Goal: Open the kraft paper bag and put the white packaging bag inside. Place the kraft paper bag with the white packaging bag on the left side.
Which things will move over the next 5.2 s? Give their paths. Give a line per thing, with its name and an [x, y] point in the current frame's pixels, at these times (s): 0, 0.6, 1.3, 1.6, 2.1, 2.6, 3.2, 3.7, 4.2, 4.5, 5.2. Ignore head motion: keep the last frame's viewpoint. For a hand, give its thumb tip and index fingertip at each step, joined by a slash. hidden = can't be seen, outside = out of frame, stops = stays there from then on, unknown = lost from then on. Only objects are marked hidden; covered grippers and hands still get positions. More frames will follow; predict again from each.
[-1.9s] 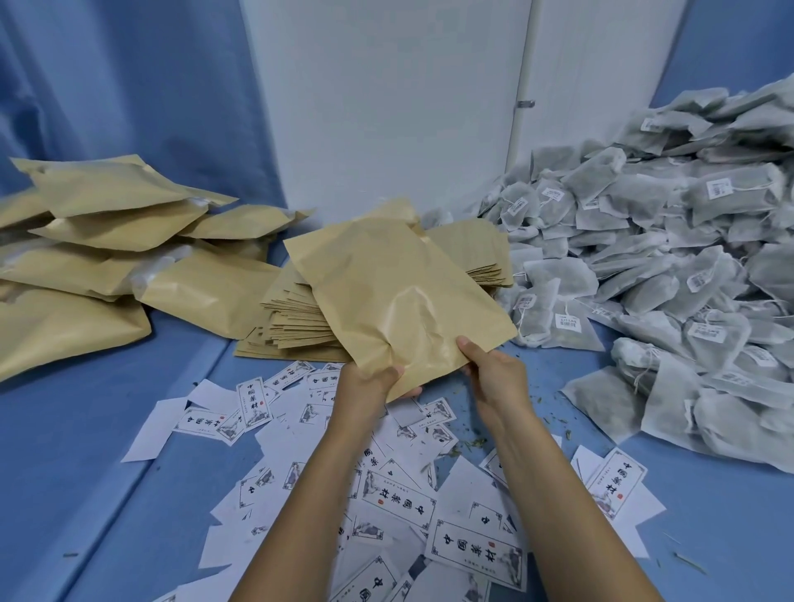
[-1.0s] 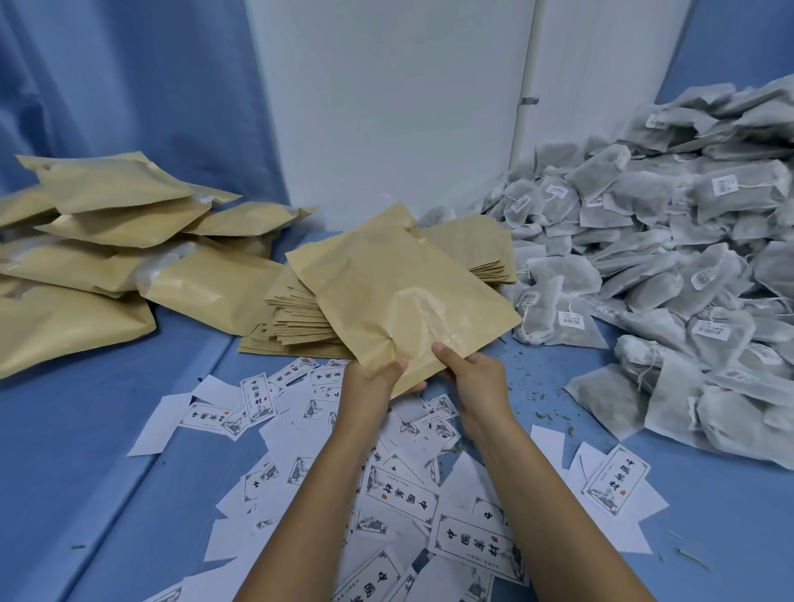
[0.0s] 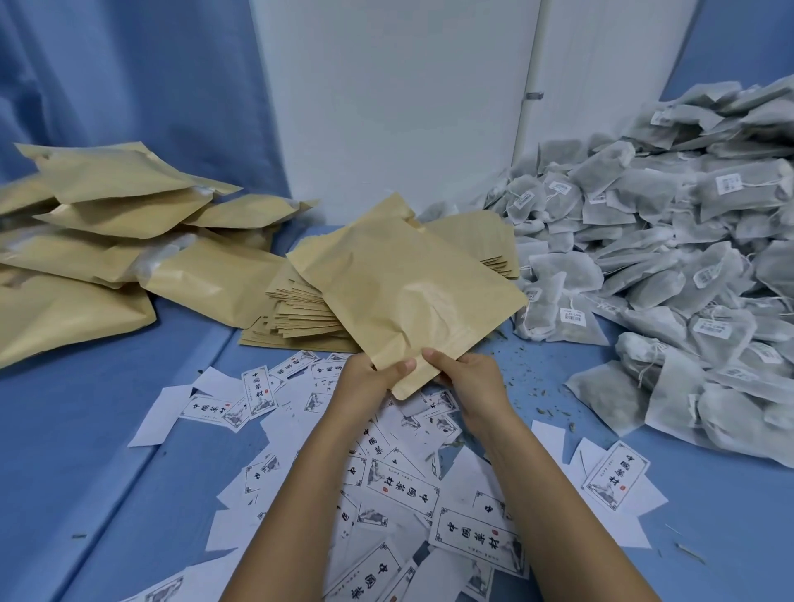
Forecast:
kraft paper bag: [403, 293] [417, 291] [416, 297] [429, 285] [406, 225] [189, 184] [204, 237] stops
kraft paper bag: hidden hidden hidden hidden hidden [398, 244] [392, 247] [361, 306] [381, 411] [384, 406] [388, 402]
left hand: [412, 360]/[410, 351] [409, 371]/[410, 375] [400, 375]/[402, 377] [381, 361]/[385, 346] [342, 263]/[339, 230] [45, 225]/[70, 219] [252, 275]/[222, 241] [352, 360]/[377, 335] [485, 375]/[475, 362] [498, 358]/[474, 346] [492, 363]/[498, 353]
right hand: [424, 353]/[428, 364] [415, 360]/[421, 355] [491, 322]/[497, 324] [514, 315]/[510, 317] [493, 287]/[486, 267] [220, 226]/[222, 214] [363, 302]/[382, 291] [424, 329]/[432, 312] [481, 407]/[477, 384] [493, 383]/[477, 378] [496, 373]/[488, 367]

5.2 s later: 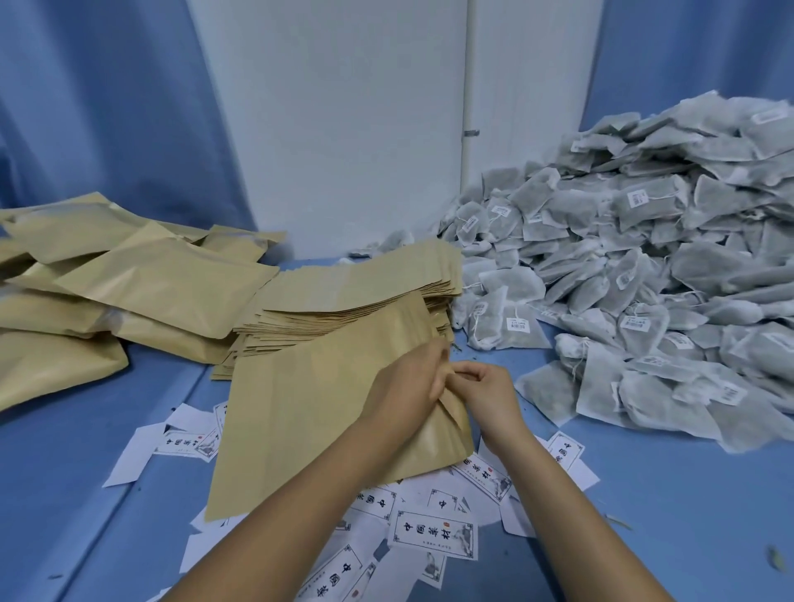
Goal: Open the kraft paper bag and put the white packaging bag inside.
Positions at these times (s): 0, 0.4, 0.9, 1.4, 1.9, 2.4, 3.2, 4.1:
kraft paper bag: [333, 410] [333, 415] [343, 423] [346, 386] [409, 418] [506, 429] [496, 415] [464, 401]
bunch of white sachets: [633, 389] [633, 389] [633, 389] [633, 389] [633, 389] [652, 384] [605, 284] hidden
left hand: [437, 372]/[442, 362] [421, 348]/[422, 354] [384, 313]/[387, 336] [436, 305]/[441, 335] [473, 297]/[441, 325] [554, 338]/[512, 354] [537, 320]/[507, 343] [497, 290]/[467, 318]
right hand: [444, 380]/[435, 376] [422, 366]/[415, 362] [426, 374]/[421, 361] [455, 359]/[418, 369] [436, 338]/[424, 340] [576, 363]/[595, 339] [616, 284]/[605, 270] [452, 342]/[445, 333]

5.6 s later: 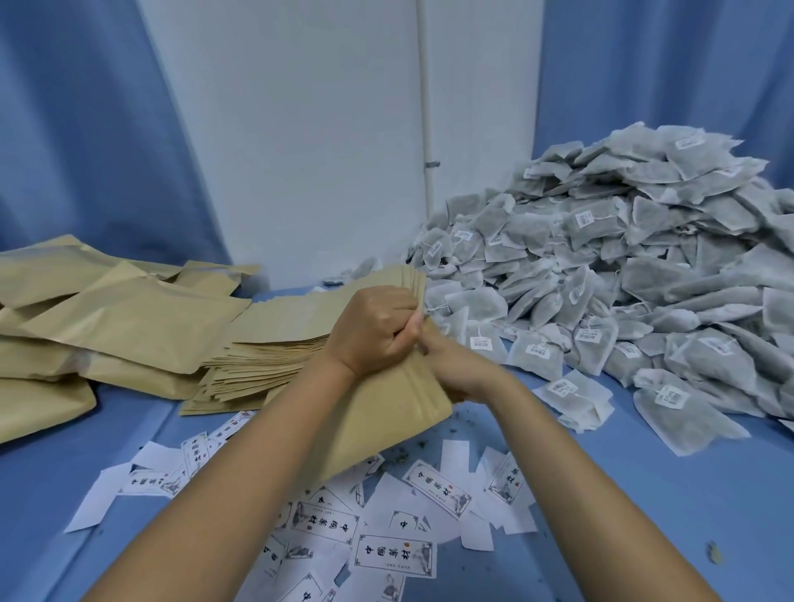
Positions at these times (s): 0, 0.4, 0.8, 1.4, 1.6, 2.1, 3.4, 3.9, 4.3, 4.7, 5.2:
kraft paper bag: [360, 410] [297, 400] [250, 403] [264, 420] [266, 422] [262, 408] [323, 339] stops
left hand: [418, 300]/[404, 328] [326, 275]/[306, 307] [301, 298]/[267, 325] [310, 314]/[282, 342] [313, 308]/[292, 337] [286, 297]/[266, 330] [315, 404]/[308, 391] [317, 401]/[308, 390] [319, 403]/[314, 390] [323, 398]/[318, 387] [328, 396]/[321, 385]
right hand: [402, 348]/[386, 344] [368, 298]/[344, 304] [317, 449]/[327, 430] [409, 330]/[415, 318] [322, 359]/[317, 368] [364, 312]/[347, 315] [401, 365]/[399, 367] [390, 371]/[397, 379] [390, 371]/[398, 386] [375, 374]/[382, 387] [362, 381]/[376, 397]

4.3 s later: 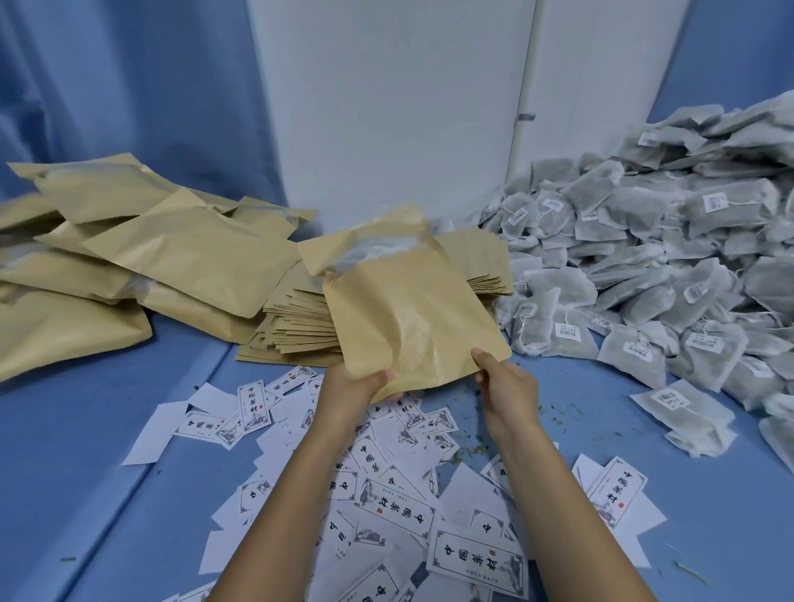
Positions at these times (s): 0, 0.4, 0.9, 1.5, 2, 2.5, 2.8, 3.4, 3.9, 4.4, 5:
kraft paper bag: [401, 308] [404, 306] [406, 306] [407, 308] [414, 308] [416, 307] [404, 305] [405, 308] [410, 310] [413, 308] [321, 263]
left hand: [393, 374]/[390, 359] [399, 370]/[396, 356] [404, 368]/[398, 355] [398, 360]/[395, 356] [375, 342]/[385, 347] [380, 345]/[397, 356] [380, 348]/[389, 359] [373, 347]/[379, 364] [374, 347]/[380, 355] [375, 347]/[374, 351] [267, 322]/[255, 310]
right hand: [473, 350]/[485, 369] [457, 350]/[469, 368] [442, 356]/[459, 377] [423, 371]/[434, 383] [404, 381]/[409, 384] [381, 394]/[388, 394] [428, 364]/[430, 360] [461, 348]/[464, 346] [486, 341]/[489, 339] [484, 343]/[486, 340] [382, 318]/[378, 296]

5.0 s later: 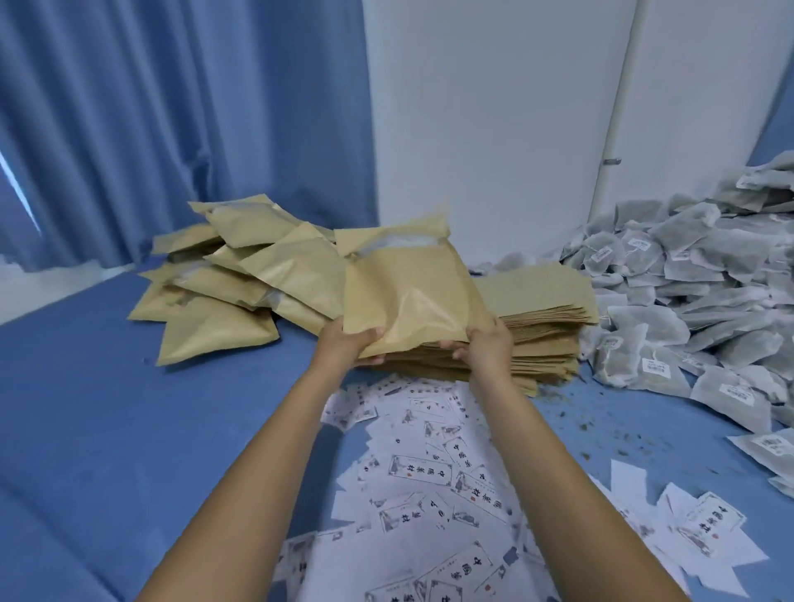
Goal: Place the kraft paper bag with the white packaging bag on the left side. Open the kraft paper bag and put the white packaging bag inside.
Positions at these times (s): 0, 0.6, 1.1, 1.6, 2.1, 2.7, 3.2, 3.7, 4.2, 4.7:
kraft paper bag: [407, 288] [273, 227] [287, 227] stops
kraft paper bag: [533, 292] [533, 292] [485, 295] [475, 322] [520, 456] [522, 459] [508, 450] [545, 441] [555, 436] [566, 425]
left hand: [381, 331]/[371, 320] [219, 237]/[228, 238] [386, 298]/[384, 307] [445, 359]/[463, 328] [565, 474]/[556, 469] [605, 400]/[582, 369] [589, 408]/[588, 372] [627, 410]/[626, 405] [651, 379]/[628, 399] [645, 360]/[619, 387]
right hand: [475, 335]/[472, 316] [277, 271]/[278, 264] [460, 348]/[459, 336] [484, 366]/[477, 370] [598, 427]/[613, 405] [607, 424]/[584, 402] [606, 434]/[578, 406] [625, 429]/[614, 420] [620, 416]/[610, 408] [629, 393]/[638, 402]

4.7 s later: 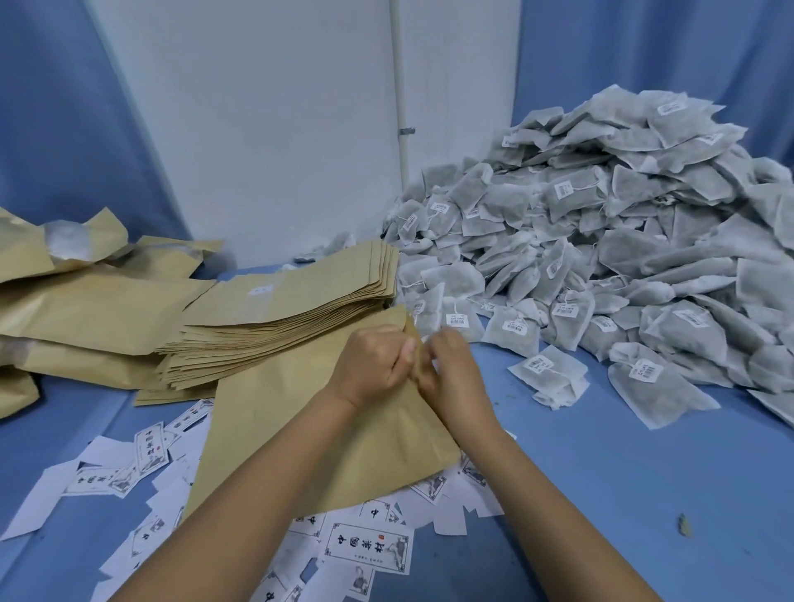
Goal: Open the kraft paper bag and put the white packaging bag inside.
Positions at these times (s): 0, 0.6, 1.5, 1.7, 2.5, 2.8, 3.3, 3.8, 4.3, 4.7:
kraft paper bag: [323, 422] [314, 413] [315, 401] [320, 403] [334, 405] [366, 411] [387, 398] [391, 395] [375, 388] [324, 408]
bunch of white sachets: [445, 318] [445, 318] [474, 290] [427, 304] hidden hidden hidden hidden hidden hidden
bunch of white sachets: [540, 326] [540, 326] [540, 326] [540, 326] [540, 326] [541, 325] [538, 315] [509, 319] [497, 294] [385, 305]
left hand: [406, 328]/[395, 359] [378, 282]/[357, 319] [386, 287]/[362, 323] [381, 276]/[364, 314] [402, 282]/[375, 317] [461, 296]/[427, 324] [480, 293]/[447, 325] [469, 282]/[443, 317] [430, 260]/[407, 299] [358, 245]/[354, 290]
right hand: [417, 358]/[422, 365] [369, 327]/[344, 331] [460, 294]/[460, 285] [413, 326]/[395, 305] [477, 327]/[482, 321] [540, 348]/[537, 350] [514, 307]/[518, 316] [479, 328]/[510, 311] [488, 289]/[487, 277] [364, 329]/[356, 316]

